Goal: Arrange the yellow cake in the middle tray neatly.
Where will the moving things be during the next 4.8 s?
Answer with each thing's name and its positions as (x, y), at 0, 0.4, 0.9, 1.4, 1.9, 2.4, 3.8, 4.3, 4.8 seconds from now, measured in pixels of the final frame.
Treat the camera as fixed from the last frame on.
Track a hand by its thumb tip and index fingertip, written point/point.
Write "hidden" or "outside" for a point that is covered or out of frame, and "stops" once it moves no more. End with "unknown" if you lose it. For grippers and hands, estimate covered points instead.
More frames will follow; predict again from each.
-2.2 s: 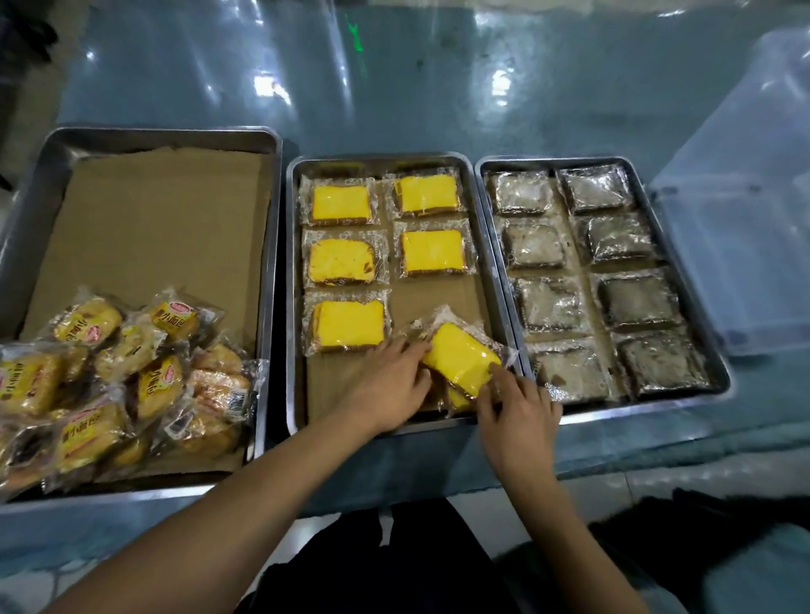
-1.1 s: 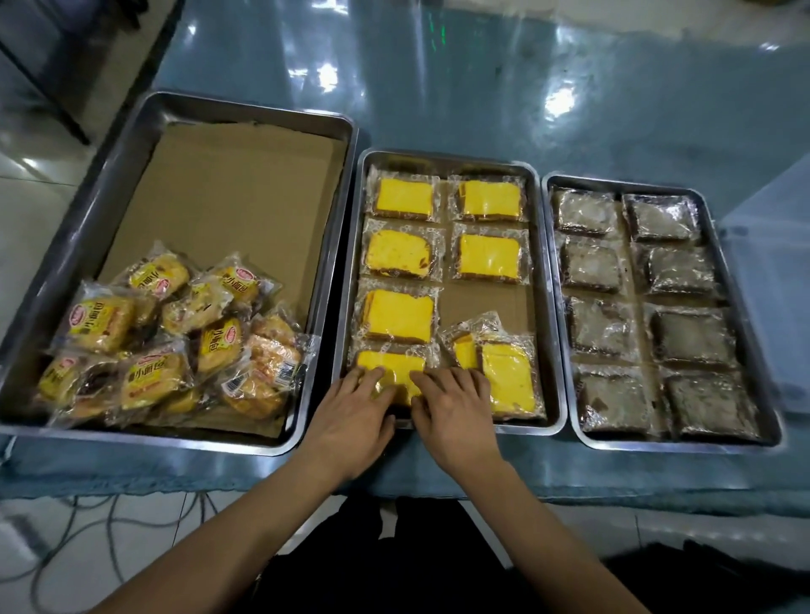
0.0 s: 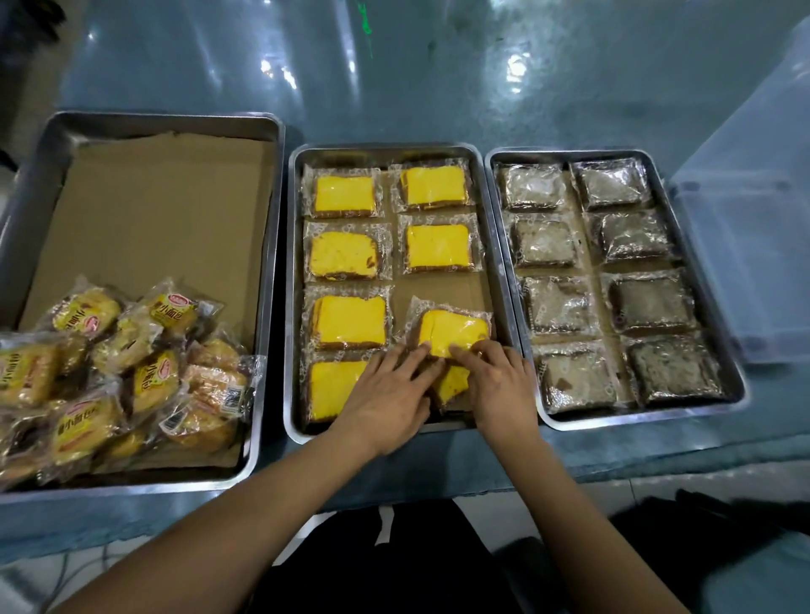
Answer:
wrapped yellow cake: (453, 333) (448, 306) stops
wrapped yellow cake: (453, 381) (445, 364) (460, 376) stops
left hand: (428, 394)/(443, 351) (415, 356)/(439, 320) (404, 352)/(429, 320) (417, 365)/(431, 330) (376, 407)/(381, 375) (365, 295)/(365, 272) (373, 278)/(371, 246) (376, 269)/(370, 235) (367, 298)/(368, 263)
right hand: (473, 379)/(458, 348) (437, 397)/(462, 365) (497, 396)/(471, 363) (476, 403)/(462, 381) (441, 399)/(431, 372) (435, 292)/(431, 266) (414, 263)/(418, 230) (413, 264)/(418, 228) (436, 284)/(439, 254)

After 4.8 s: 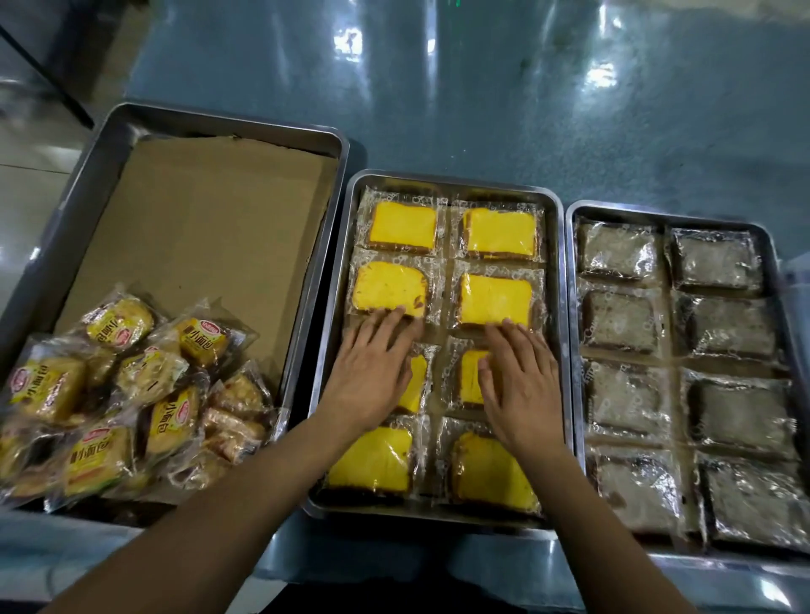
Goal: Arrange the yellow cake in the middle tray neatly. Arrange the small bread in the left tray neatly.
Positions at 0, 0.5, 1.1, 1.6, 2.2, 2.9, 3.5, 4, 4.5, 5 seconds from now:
small bread packet: (118, 322) (118, 322) (118, 322) (118, 322) (118, 322) (118, 322) (118, 322) (122, 316) (143, 293) (117, 284)
small bread packet: (149, 373) (149, 373) (149, 373) (149, 373) (149, 373) (149, 373) (149, 373) (203, 355) (220, 371) (220, 371)
left hand: (407, 359)/(415, 318) (407, 417)/(412, 365) (391, 497)/(399, 450) (397, 520)/(402, 458) (375, 531)/(381, 492) (168, 537)/(188, 510) (18, 438)/(47, 409) (115, 337)/(132, 332) (110, 301)/(117, 268) (82, 322)/(102, 294)
right hand: (488, 360)/(497, 323) (477, 424)/(488, 378) (486, 496)/(489, 459) (475, 516)/(483, 469) (472, 508)/(476, 470) (250, 464)/(249, 441) (115, 399)/(118, 377) (139, 326)/(140, 316) (128, 317)/(133, 300) (103, 319)/(117, 284)

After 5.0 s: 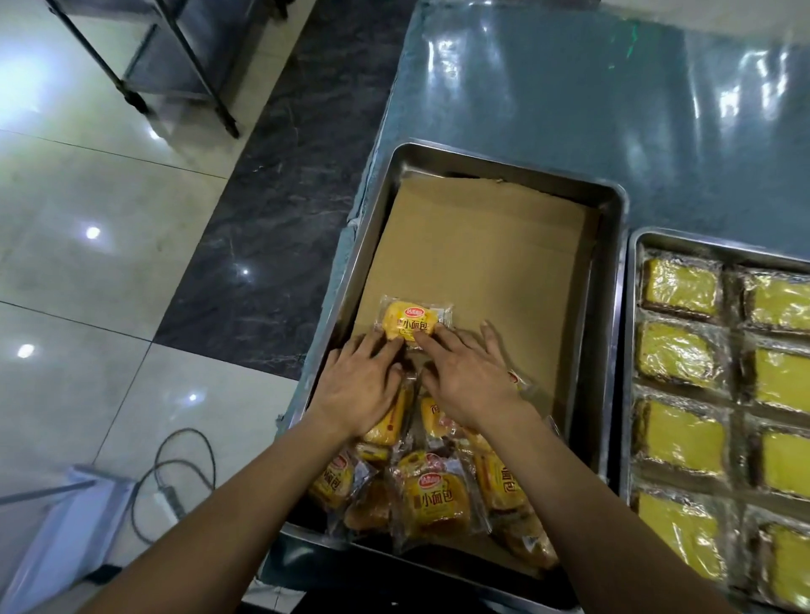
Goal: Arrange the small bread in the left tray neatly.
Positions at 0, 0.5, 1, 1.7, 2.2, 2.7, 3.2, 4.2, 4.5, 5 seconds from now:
small bread packet: (411, 322) (483, 287) (558, 233) (560, 221) stops
small bread packet: (445, 418) (445, 418) (445, 418) (445, 418) (474, 379) (470, 375) (451, 348) (457, 288) (484, 235) (497, 202)
left hand: (401, 361)/(400, 330) (479, 319)/(471, 291) (542, 269)/(540, 235) (513, 285)/(522, 249) (463, 432)/(476, 391) (475, 439)/(467, 388) (454, 397)/(438, 361) (457, 335)/(447, 291) (472, 278)/(471, 236) (473, 248)/(482, 201)
right hand: (419, 360)/(418, 323) (497, 320)/(499, 288) (557, 271)/(574, 230) (550, 288)/(562, 247) (507, 374)/(490, 350) (503, 396)/(495, 385) (464, 396)/(469, 366) (465, 332)/(476, 291) (489, 270)/(504, 238) (498, 241)/(515, 205)

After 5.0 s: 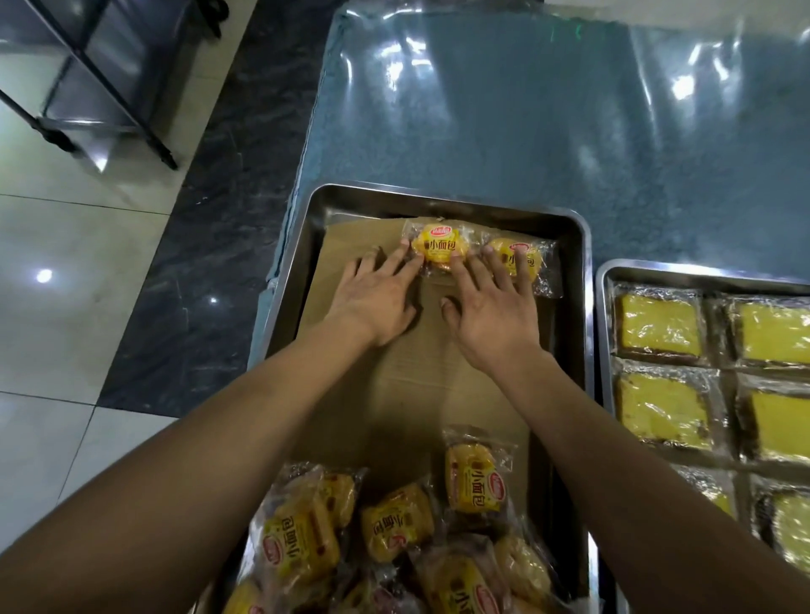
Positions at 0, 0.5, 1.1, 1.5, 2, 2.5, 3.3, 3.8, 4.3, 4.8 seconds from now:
small bread packet: (475, 477) (475, 477) (479, 487) (452, 439) (356, 283) (355, 272) (357, 238) stops
small bread packet: (297, 539) (297, 539) (297, 539) (297, 539) (297, 539) (297, 539) (297, 539) (297, 539) (300, 547) (295, 558)
left hand: (416, 304)/(420, 245) (450, 404)/(469, 356) (447, 517)/(446, 447) (422, 478)/(424, 419) (341, 334)/(334, 281) (341, 325)/(337, 268) (352, 296)/(350, 237) (337, 364)/(341, 311) (272, 575)/(280, 531) outside/(258, 604)
right hand: (442, 295)/(459, 248) (490, 384)/(490, 346) (514, 490)/(523, 470) (460, 463)/(471, 423) (368, 319)/(379, 272) (363, 336)/(363, 286) (403, 298)/(417, 250) (378, 351)/(380, 305) (329, 506)/(320, 484) (302, 557)/(310, 487)

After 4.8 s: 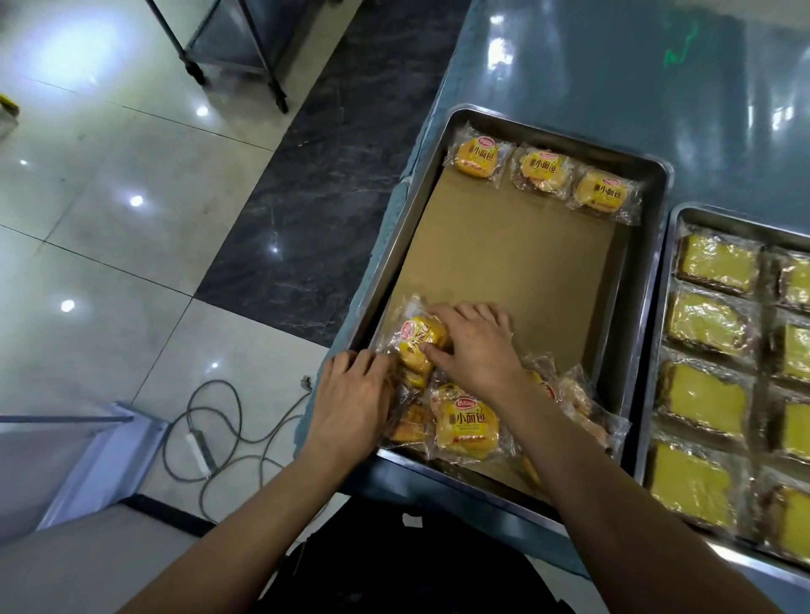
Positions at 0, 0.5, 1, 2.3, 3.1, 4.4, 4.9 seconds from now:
small bread packet: (418, 339) (440, 320) (555, 285) (601, 237) stops
small bread packet: (439, 323) (439, 323) (439, 323) hidden (429, 326) (439, 301) (520, 241)
left hand: (387, 382)/(388, 363) (417, 361)/(427, 328) (542, 309)/(545, 276) (568, 278)/(580, 240) (403, 350)/(416, 317) (427, 333)/(421, 300) (506, 257)/(503, 226)
right hand: (422, 341)/(429, 304) (461, 323)/(472, 296) (564, 301)/(587, 281) (586, 278)/(608, 240) (475, 319)/(474, 298) (450, 313)/(455, 281) (524, 263)/(543, 231)

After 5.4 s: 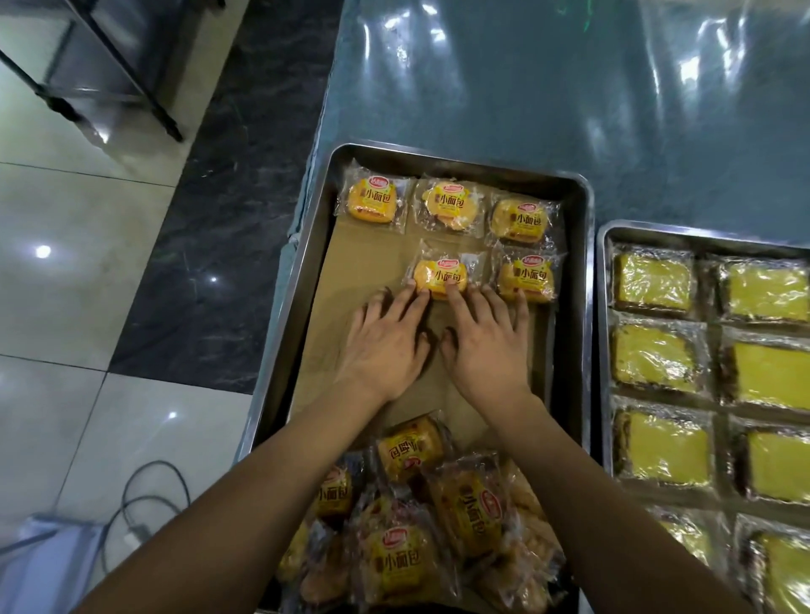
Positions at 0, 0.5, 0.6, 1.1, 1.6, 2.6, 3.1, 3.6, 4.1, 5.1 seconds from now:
small bread packet: (440, 275) (446, 259) stops
small bread packet: (410, 448) (410, 448) (410, 448) (408, 440) (391, 400) (376, 388) (359, 283) (359, 257) (359, 250) (357, 282)
small bread packet: hidden hidden hidden hidden hidden (380, 505) (380, 505) (380, 505) (380, 505) (442, 472)
left hand: (428, 330)/(423, 285) (422, 328)/(423, 281) (414, 358)/(424, 311) (390, 519)/(401, 464) (386, 475)/(380, 426) (362, 430)/(353, 374) (359, 332)/(349, 281) (360, 311)/(355, 257) (359, 306)/(357, 254) (432, 497)/(437, 440)
right hand: (445, 332)/(456, 280) (458, 323)/(461, 283) (458, 341)/(456, 310) (439, 429)/(428, 438) (417, 439)/(414, 416) (394, 428)/(396, 378) (374, 330)/(382, 276) (369, 311)/(375, 256) (395, 305)/(392, 260) (475, 477)/(465, 451)

